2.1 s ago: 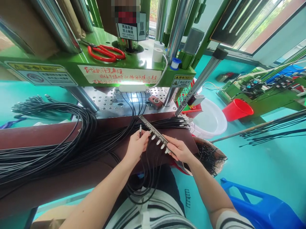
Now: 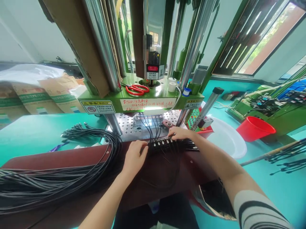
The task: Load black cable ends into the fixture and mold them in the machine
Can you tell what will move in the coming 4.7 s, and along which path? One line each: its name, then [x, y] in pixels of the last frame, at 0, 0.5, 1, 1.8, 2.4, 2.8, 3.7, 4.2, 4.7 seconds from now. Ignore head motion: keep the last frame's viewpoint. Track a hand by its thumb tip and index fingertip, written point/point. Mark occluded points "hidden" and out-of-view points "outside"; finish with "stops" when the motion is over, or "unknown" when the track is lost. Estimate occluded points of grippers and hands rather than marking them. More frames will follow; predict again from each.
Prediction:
metal fixture bar: [149, 116] [149, 116] [149, 116] [149, 116] hidden hidden [164, 133] [161, 135] [162, 129]
bunch of black cables: [154, 134] [154, 134] [154, 134] [154, 135] [151, 132] [161, 140] [113, 135] [93, 133] hidden
left hand: [147, 147]/[148, 146] [147, 148]/[149, 148] [146, 148]/[148, 148] [154, 128]/[155, 128] [153, 124]/[154, 119] [163, 128]/[167, 128] unknown

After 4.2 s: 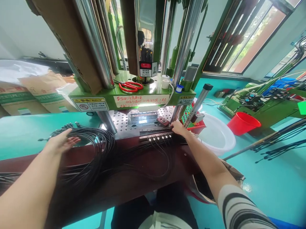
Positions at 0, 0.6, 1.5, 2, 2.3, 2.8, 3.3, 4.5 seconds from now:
metal fixture bar: [158, 135] [159, 135] hidden hidden hidden [147, 116] [145, 116] hidden
metal fixture bar: [155, 131] [156, 124] [156, 124] [156, 124] [156, 124] [156, 124] [156, 124] hidden
bunch of black cables: [164, 156] [164, 155] [153, 132] [147, 140] [146, 140] [148, 139] [148, 139] [151, 136]
left hand: [72, 132]/[67, 131] [157, 163]/[156, 164] [157, 122]/[158, 124] [151, 119]/[154, 121] [147, 117]/[148, 119] [139, 118]/[139, 116] [134, 120]/[136, 118] unknown

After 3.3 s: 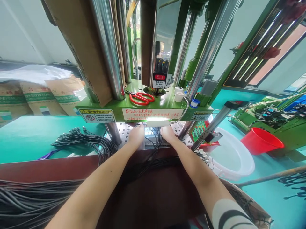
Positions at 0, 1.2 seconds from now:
right hand: [162, 128]/[162, 130] [155, 127]/[155, 126]

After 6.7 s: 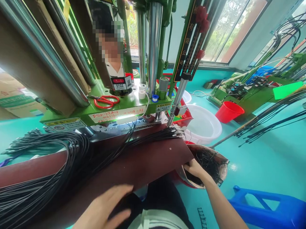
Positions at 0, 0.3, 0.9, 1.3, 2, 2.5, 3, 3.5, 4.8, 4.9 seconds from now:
bunch of black cables: hidden hidden [148, 128] [151, 125] [150, 126] [156, 159] [156, 162] [154, 149] [146, 154] [145, 156]
right hand: [185, 164]/[180, 157] [190, 164]/[183, 153] [191, 157]/[184, 145] [158, 152]/[153, 145] [157, 137]/[152, 128] [152, 151]/[146, 156] [161, 135]/[159, 142] [167, 141]/[160, 138] [157, 128]/[153, 127] [158, 132]/[156, 131]

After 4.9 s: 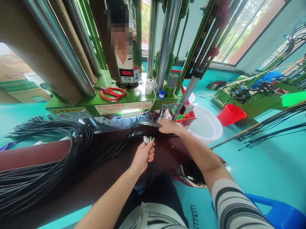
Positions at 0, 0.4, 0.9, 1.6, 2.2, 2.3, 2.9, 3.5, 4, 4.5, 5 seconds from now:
metal fixture bar: [152, 125] [161, 132] [162, 130] [162, 131] [160, 131] [161, 131] [159, 130] [159, 131] [160, 131] [157, 131] [155, 134]
bunch of black cables: [148, 151] [154, 153] [156, 155] [155, 158] [152, 163] [152, 162] [153, 162] [153, 162] [152, 161] [151, 160] [149, 163]
left hand: [155, 139]/[153, 144] [163, 143]/[159, 147] [167, 145]/[161, 148] [166, 143]/[160, 147] [158, 141]/[153, 143] [154, 139]/[151, 142] [161, 141]/[156, 144] [160, 141]/[155, 144] [150, 133]/[151, 137] [155, 137]/[152, 141] [151, 137]/[150, 141]
right hand: [161, 129]/[159, 128] [168, 141]/[165, 141] [168, 141]/[164, 137] [170, 141]/[165, 136] [168, 142]/[163, 137] [169, 142]/[164, 136] [168, 142]/[163, 137] [168, 143]/[163, 137] [168, 142]/[163, 137] [167, 143]/[162, 138] [165, 146]/[160, 139]

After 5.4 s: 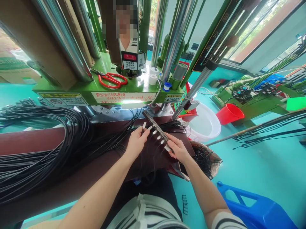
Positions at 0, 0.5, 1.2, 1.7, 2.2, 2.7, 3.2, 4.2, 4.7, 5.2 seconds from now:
metal fixture bar: [157, 127] [154, 130] [155, 131] [161, 131] [165, 134] [163, 127] [163, 128] [165, 130] [158, 124] [158, 124]
bunch of black cables: [127, 130] [127, 130] [127, 130] [127, 130] [127, 130] [127, 130] [132, 119] [136, 116] stops
bunch of black cables: [149, 157] [148, 158] [148, 157] [150, 162] [151, 158] [154, 148] [156, 151] [156, 147] [147, 141] [147, 141]
left hand: [150, 130]/[147, 134] [150, 130]/[147, 135] [147, 129]/[141, 139] [146, 134]/[145, 143] [153, 139]/[151, 140] [145, 134]/[146, 133] [132, 121]/[129, 116] [142, 109]/[142, 108] stops
right hand: [168, 140]/[163, 133] [166, 142]/[161, 134] [167, 142]/[162, 135] [175, 148]/[169, 138] [178, 151]/[172, 140] [173, 137]/[168, 130] [172, 139]/[171, 136] [172, 129]/[168, 128] [137, 93]/[135, 91] unknown

